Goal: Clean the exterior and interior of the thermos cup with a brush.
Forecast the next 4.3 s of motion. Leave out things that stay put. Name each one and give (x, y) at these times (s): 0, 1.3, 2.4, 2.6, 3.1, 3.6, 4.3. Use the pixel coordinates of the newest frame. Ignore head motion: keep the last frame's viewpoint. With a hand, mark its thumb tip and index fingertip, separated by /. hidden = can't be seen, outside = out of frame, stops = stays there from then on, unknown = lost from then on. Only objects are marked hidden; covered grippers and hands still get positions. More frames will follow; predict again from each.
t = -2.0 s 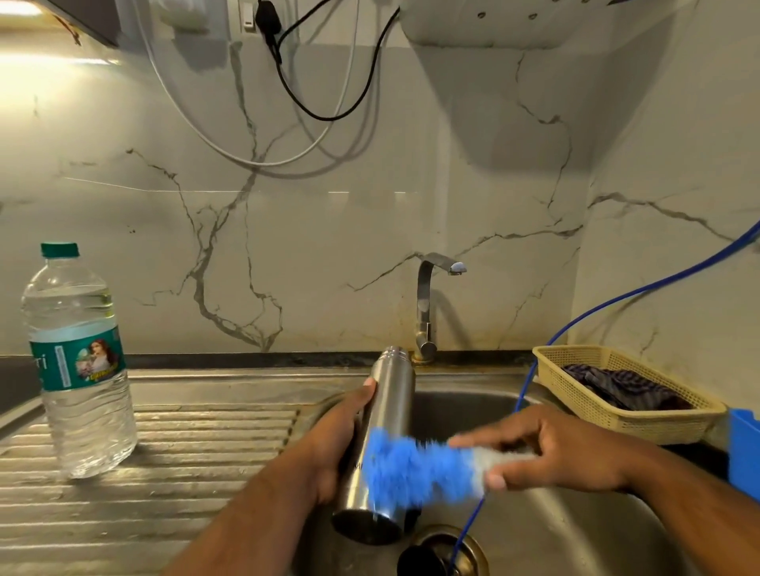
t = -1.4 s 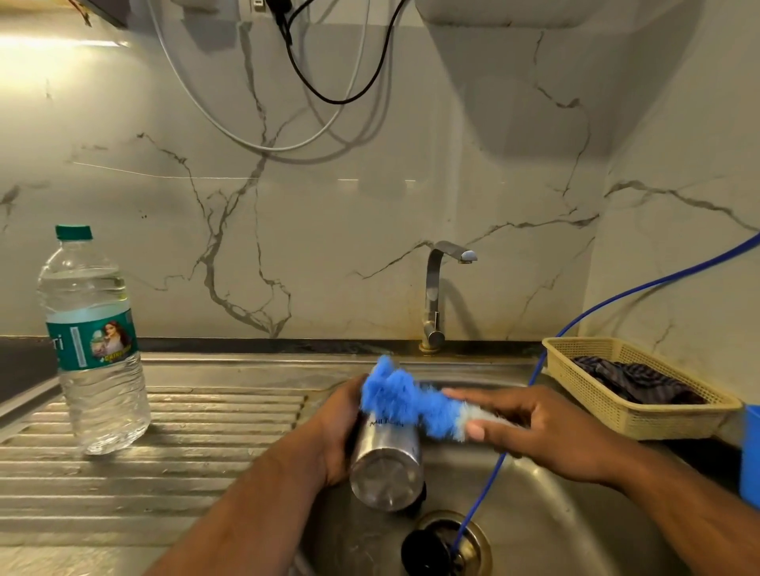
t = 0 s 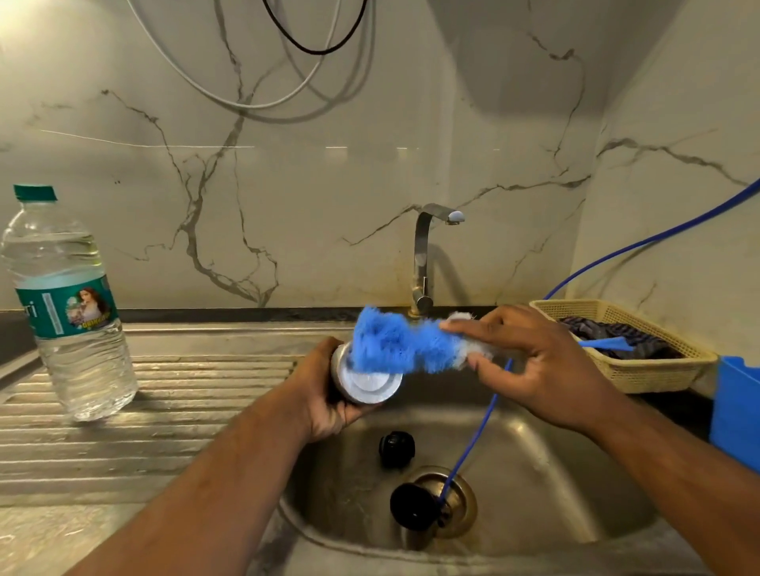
stainless steel thermos: (366, 380) (370, 369) (372, 385) (375, 376) (376, 387) (382, 382) (382, 393)
blue and white bottle brush: (473, 343) (457, 372) (476, 355) (469, 409) (481, 359) (479, 399) (478, 369)
left hand: (357, 340)/(378, 367) (349, 343)/(376, 375) (362, 326)/(383, 359) (370, 325)/(379, 358) (360, 323)/(382, 356) (363, 328)/(385, 363) (367, 331)/(384, 360)
right hand: (471, 362)/(443, 324) (456, 385)/(420, 350) (455, 359)/(437, 316) (459, 414)/(423, 382) (461, 365)/(443, 324) (460, 407)/(431, 370) (460, 377)/(441, 332)

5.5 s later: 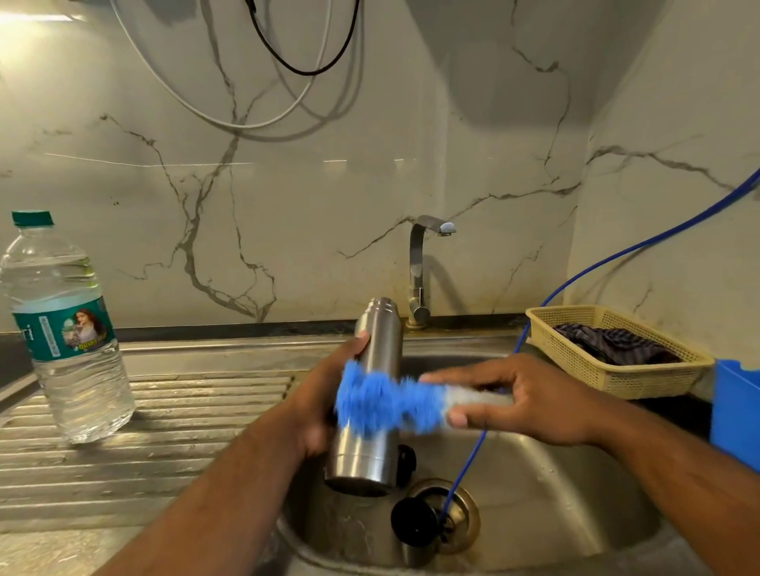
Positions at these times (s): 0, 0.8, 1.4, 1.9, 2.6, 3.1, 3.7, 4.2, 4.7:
stainless steel thermos: (370, 398) (381, 410) (371, 408) (388, 429) (380, 413) (388, 400) (390, 397) (398, 402) (397, 388)
blue and white bottle brush: (473, 404) (473, 368) (482, 356) (485, 341) (490, 328) (505, 306) (505, 299) (487, 304) (473, 317)
left hand: (368, 341)/(383, 370) (367, 340)/(390, 374) (337, 319)/(388, 368) (434, 385)/(418, 380) (429, 376)/(406, 359) (423, 356)/(408, 339) (410, 347)/(400, 339) (421, 361)/(400, 351) (397, 343)/(387, 333)
right hand: (451, 415)/(424, 372) (453, 383)/(435, 335) (461, 371)/(447, 326) (465, 351)/(450, 307) (472, 341)/(458, 299) (491, 321)/(480, 280) (488, 321)/(477, 274) (472, 330)/(446, 286) (478, 342)/(447, 280)

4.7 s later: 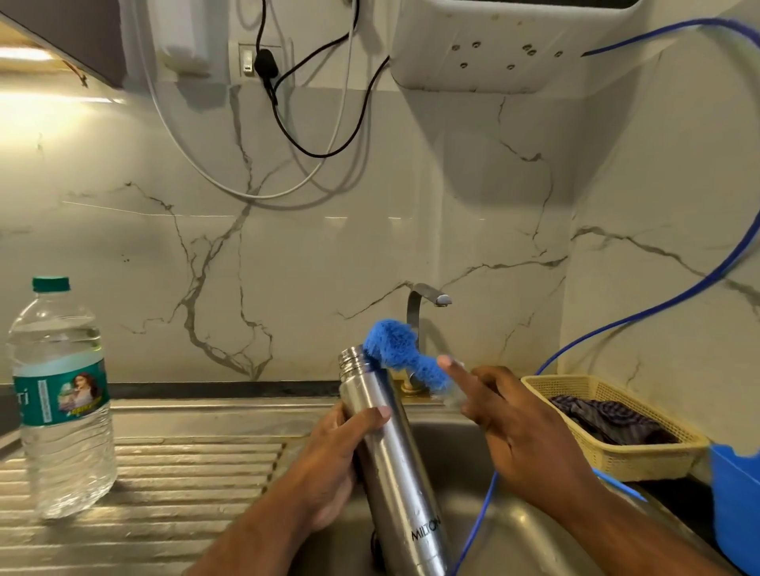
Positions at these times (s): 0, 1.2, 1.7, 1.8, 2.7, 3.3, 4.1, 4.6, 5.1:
stainless steel thermos: (393, 466) (373, 479) (400, 483) (392, 478) (402, 481) (380, 483) (360, 462) (314, 413) (339, 440)
blue and white bottle brush: (469, 393) (481, 396) (459, 398) (475, 399) (462, 404) (473, 401) (487, 387) (515, 413) (542, 344)
left hand: (395, 419)/(384, 404) (411, 432)/(384, 406) (402, 429)/(391, 403) (402, 426)/(386, 402) (410, 433)/(390, 406) (409, 425)/(377, 404) (405, 438)/(371, 393) (360, 432)/(346, 361) (386, 448)/(368, 377)
right hand: (475, 417)/(444, 357) (479, 412)/(447, 363) (452, 416)/(425, 367) (469, 410)/(442, 362) (458, 422)/(426, 373) (470, 421)/(434, 367) (499, 399)/(463, 356) (489, 435)/(470, 374) (524, 379)/(505, 309)

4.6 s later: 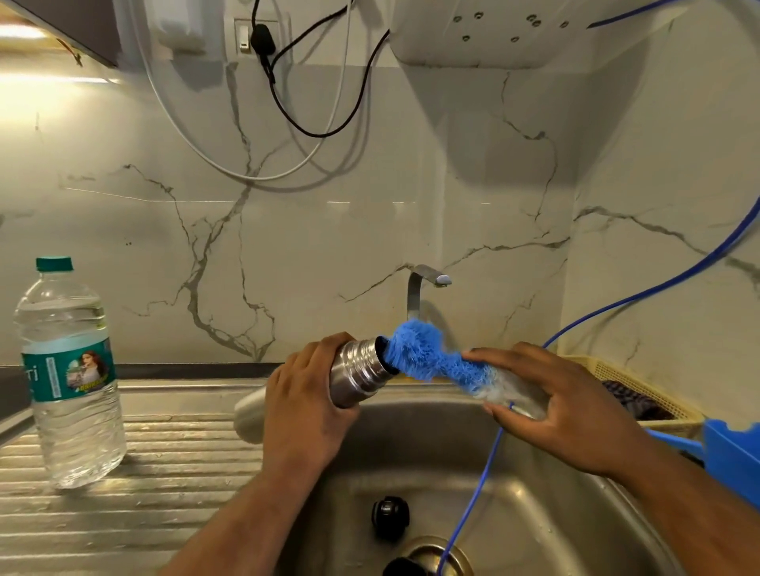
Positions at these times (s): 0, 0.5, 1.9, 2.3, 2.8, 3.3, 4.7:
stainless steel thermos: (315, 390) (339, 416) (463, 466) (442, 450) (378, 421) (344, 414) (317, 395)
blue and white bottle brush: (511, 388) (539, 321) outside (737, 230) (528, 349) (482, 381) (404, 390)
left hand: (359, 408)/(345, 339) (385, 423)/(367, 356) (516, 487)/(493, 413) (498, 472)/(460, 394) (413, 441)/(395, 384) (405, 435)/(401, 369) (364, 423)/(369, 359)
right hand: (485, 410)/(466, 351) (520, 355)/(502, 286) outside (711, 260)/(684, 217) (505, 360)/(492, 329) (453, 415)/(445, 352) (484, 380)/(499, 405)

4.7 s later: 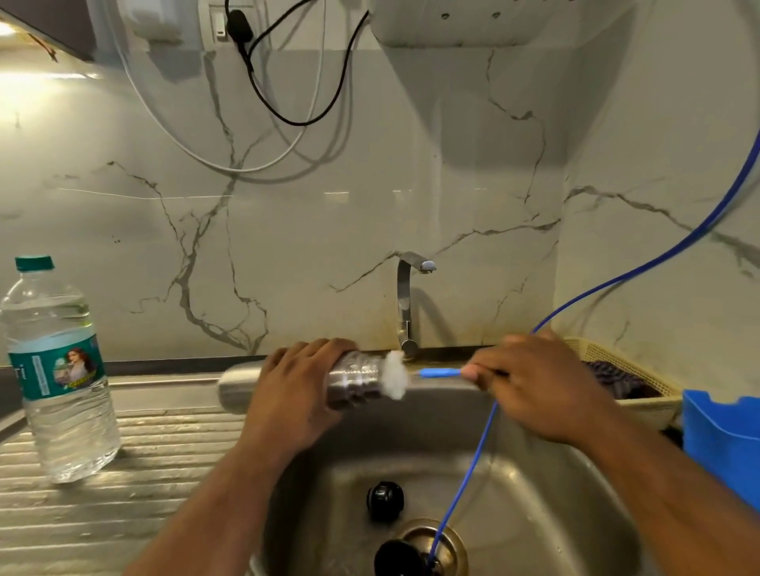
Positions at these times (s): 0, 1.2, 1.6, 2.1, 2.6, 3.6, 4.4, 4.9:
stainless steel thermos: (303, 384) (301, 385) (276, 380) (286, 381) (265, 378) (285, 393) (320, 381) (307, 370)
blue and white bottle brush: (386, 375) (396, 376) (388, 369) (387, 375) (401, 371) (406, 381) (416, 391) (408, 403)
left hand: (351, 409)/(353, 346) (353, 406)/(356, 347) (336, 402)/(330, 346) (346, 403)/(345, 349) (327, 401)/(324, 350) (339, 419)/(342, 358) (373, 407)/(379, 350) (354, 414)/(369, 354)
right hand: (464, 362)/(481, 387) (428, 386)/(428, 364) (463, 355)/(460, 358) (448, 369)/(458, 382) (478, 356)/(511, 387) (474, 364)/(505, 391) (426, 394)/(435, 388) (415, 390)/(415, 415)

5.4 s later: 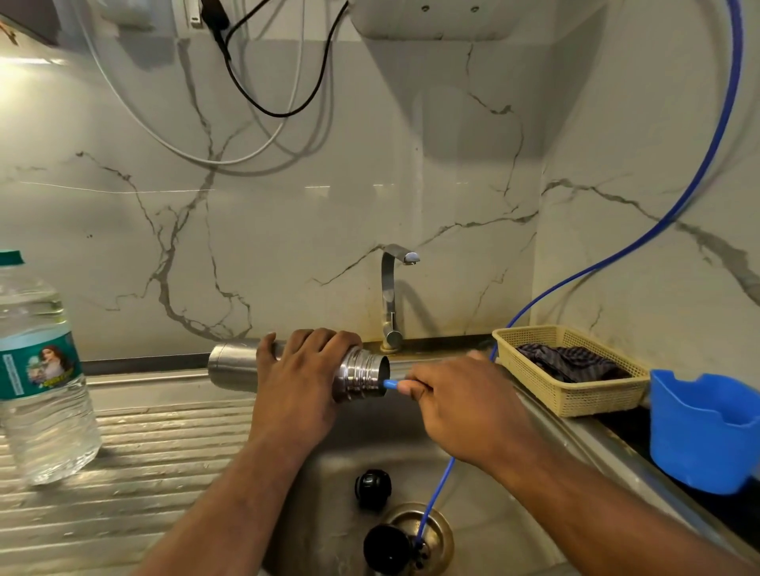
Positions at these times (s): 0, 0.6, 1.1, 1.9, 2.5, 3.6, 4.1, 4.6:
stainless steel thermos: (299, 369) (304, 373) (304, 376) (264, 367) (258, 368) (314, 381) (295, 373) (285, 375)
blue and white bottle brush: (389, 384) (395, 381) (400, 378) (386, 350) (388, 354) (398, 356) (393, 350) (392, 359)
left hand: (339, 405)/(355, 347) (344, 410)/(359, 350) (355, 400)/(365, 340) (314, 394)/(318, 330) (315, 392)/(318, 336) (370, 397)/(366, 337) (356, 390)/(354, 337) (350, 394)/(351, 341)
right hand: (397, 381)/(402, 386) (406, 379)/(406, 377) (410, 382)/(418, 378) (450, 341)/(453, 350) (453, 339)/(459, 352) (440, 354)/(437, 345) (439, 350)/(439, 343) (435, 345)/(445, 358)

